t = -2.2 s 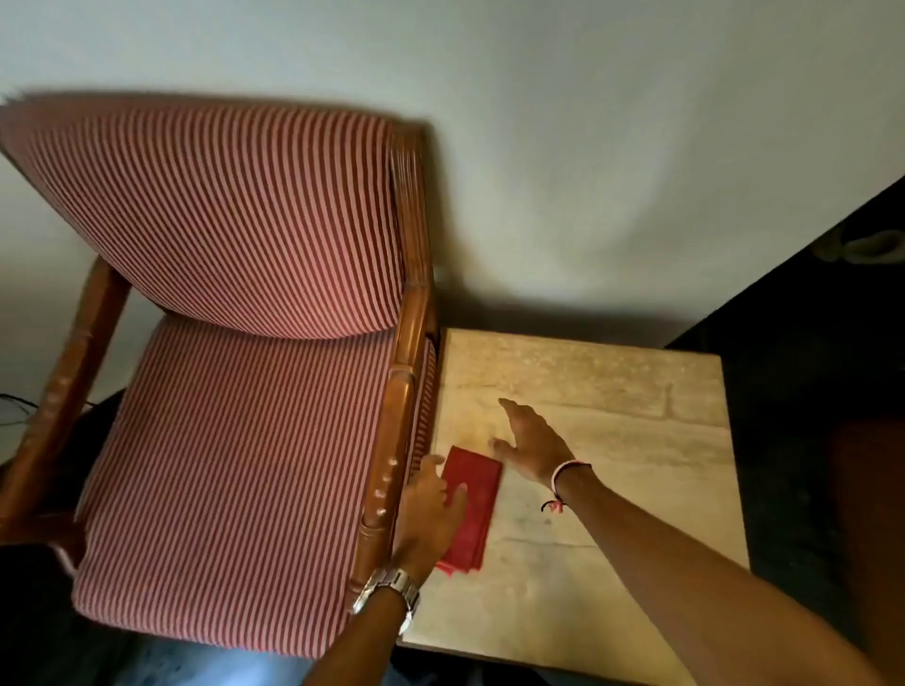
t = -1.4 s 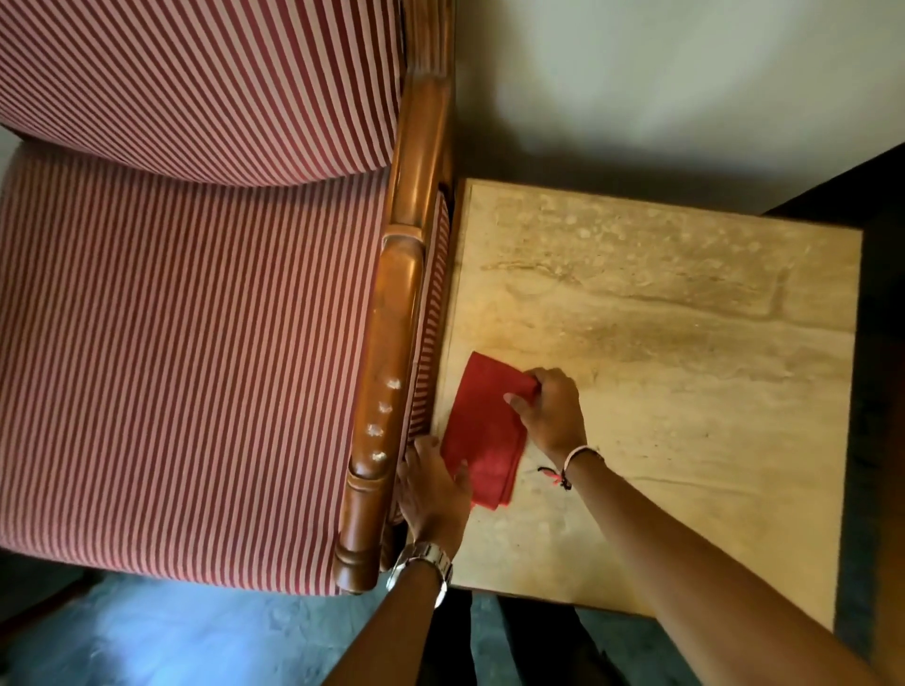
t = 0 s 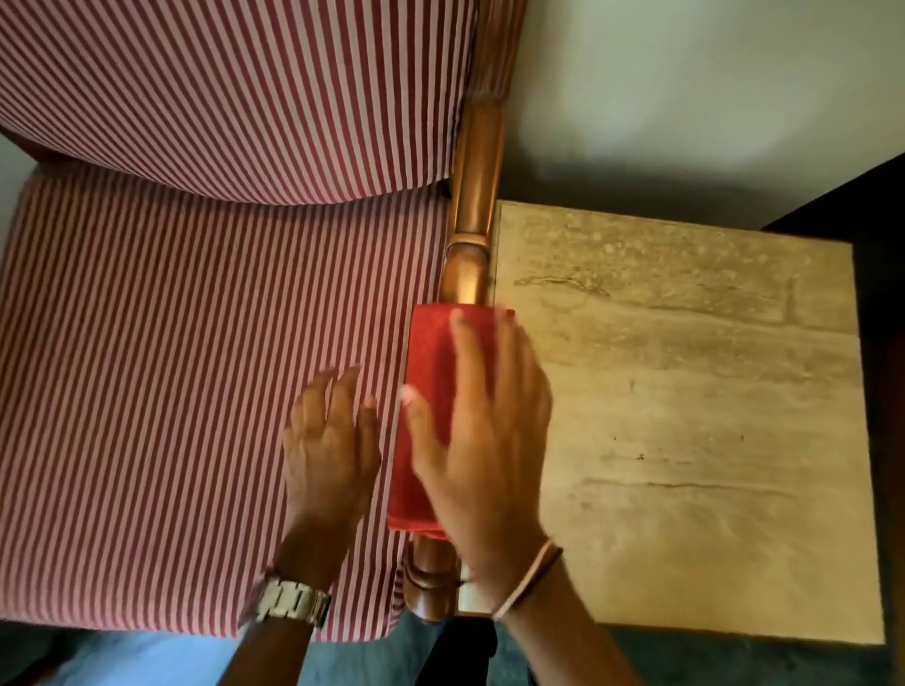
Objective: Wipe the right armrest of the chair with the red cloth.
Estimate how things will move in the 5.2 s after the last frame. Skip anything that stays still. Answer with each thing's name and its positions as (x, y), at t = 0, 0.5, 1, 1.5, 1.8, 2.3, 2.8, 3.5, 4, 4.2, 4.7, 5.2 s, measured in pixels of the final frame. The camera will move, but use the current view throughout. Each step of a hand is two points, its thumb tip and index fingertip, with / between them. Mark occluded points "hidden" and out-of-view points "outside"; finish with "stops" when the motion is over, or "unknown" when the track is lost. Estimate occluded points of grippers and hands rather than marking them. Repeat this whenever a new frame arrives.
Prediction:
folded red cloth: (450, 419) (443, 400) (446, 427) (453, 410) (462, 319) (466, 335) (465, 321) (450, 420) (451, 397) (440, 430) (425, 413) (39, 356)
left hand: (373, 403)/(356, 374) (396, 412)/(386, 363) (396, 411)/(385, 362) (401, 415)/(379, 362) (403, 417)/(378, 361) (402, 417)/(375, 360) (402, 416)/(375, 364) (403, 417)/(375, 362) (403, 413)/(376, 363) (368, 398)/(386, 393) (436, 437)/(416, 419) (102, 375)/(81, 364)
right hand: (416, 380)/(468, 316) (415, 395)/(442, 334) (409, 418)/(436, 356) (408, 414)/(438, 347) (424, 333)/(446, 254) (417, 348)/(439, 272) (421, 336)/(443, 254) (409, 426)/(433, 354) (399, 396)/(438, 330) (402, 414)/(438, 351) (472, 306)/(489, 305) (152, 229)/(183, 229)

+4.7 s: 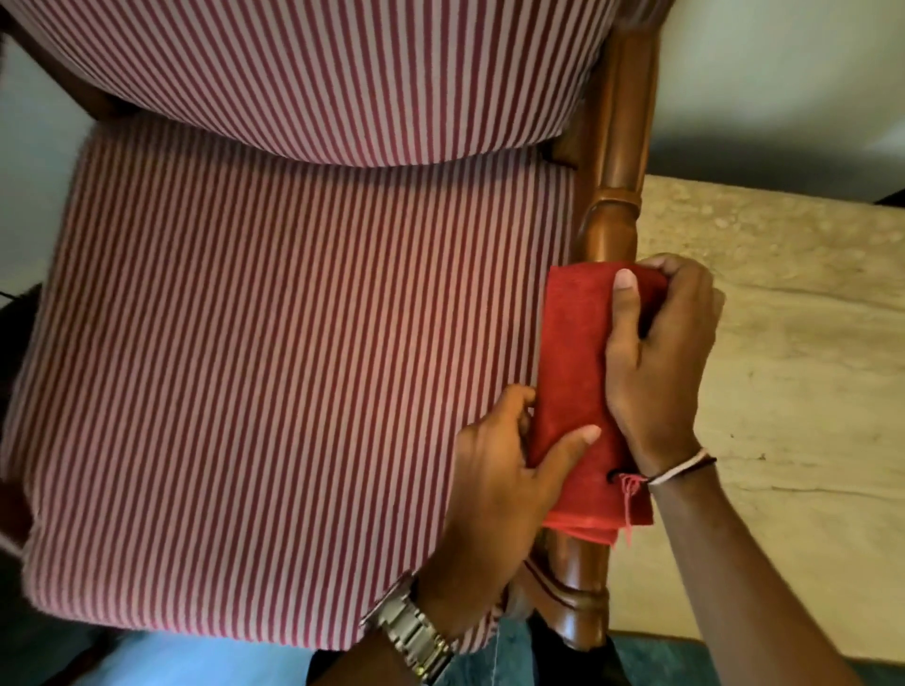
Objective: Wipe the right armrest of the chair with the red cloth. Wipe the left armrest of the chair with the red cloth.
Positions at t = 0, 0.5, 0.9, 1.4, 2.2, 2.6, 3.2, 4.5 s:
folded red cloth: (598, 399) (261, 315) outside outside outside outside outside outside
left hand: (600, 429)/(564, 407) (217, 345)/(191, 332) outside outside outside outside outside outside
right hand: (629, 274)/(639, 276) (279, 167)/(309, 171) outside outside (116, 349)/(142, 294) (111, 348)/(142, 293) (118, 350)/(144, 293) (100, 349)/(135, 292)

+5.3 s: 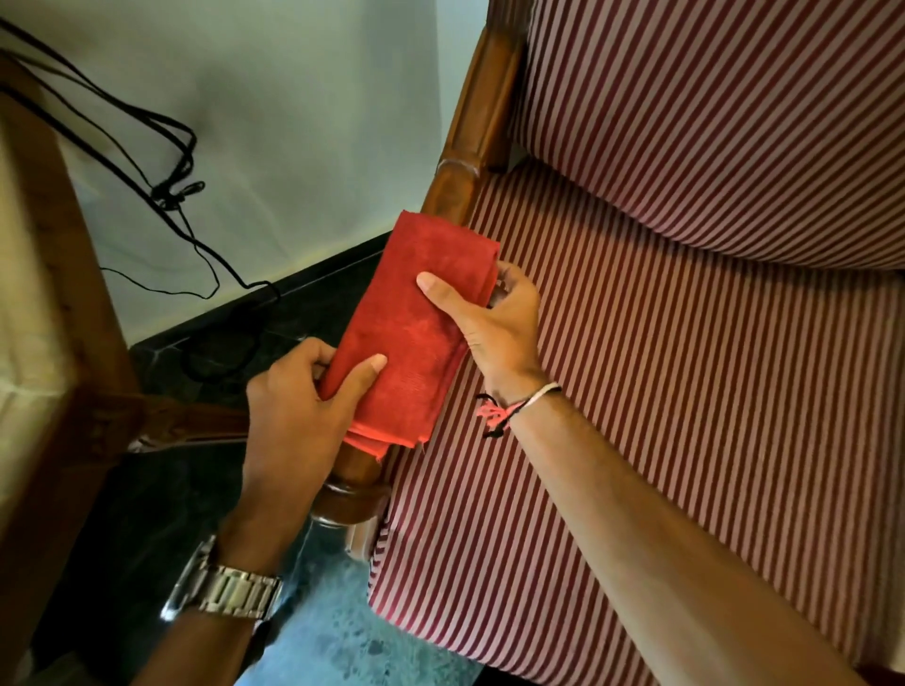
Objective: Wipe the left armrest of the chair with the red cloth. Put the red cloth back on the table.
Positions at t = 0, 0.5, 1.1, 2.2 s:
folded red cloth: (412, 331) (620, 389) outside outside
left hand: (384, 359)/(358, 366) (596, 427)/(569, 435) outside outside
right hand: (427, 288)/(465, 267) (628, 332)/(656, 309) outside outside

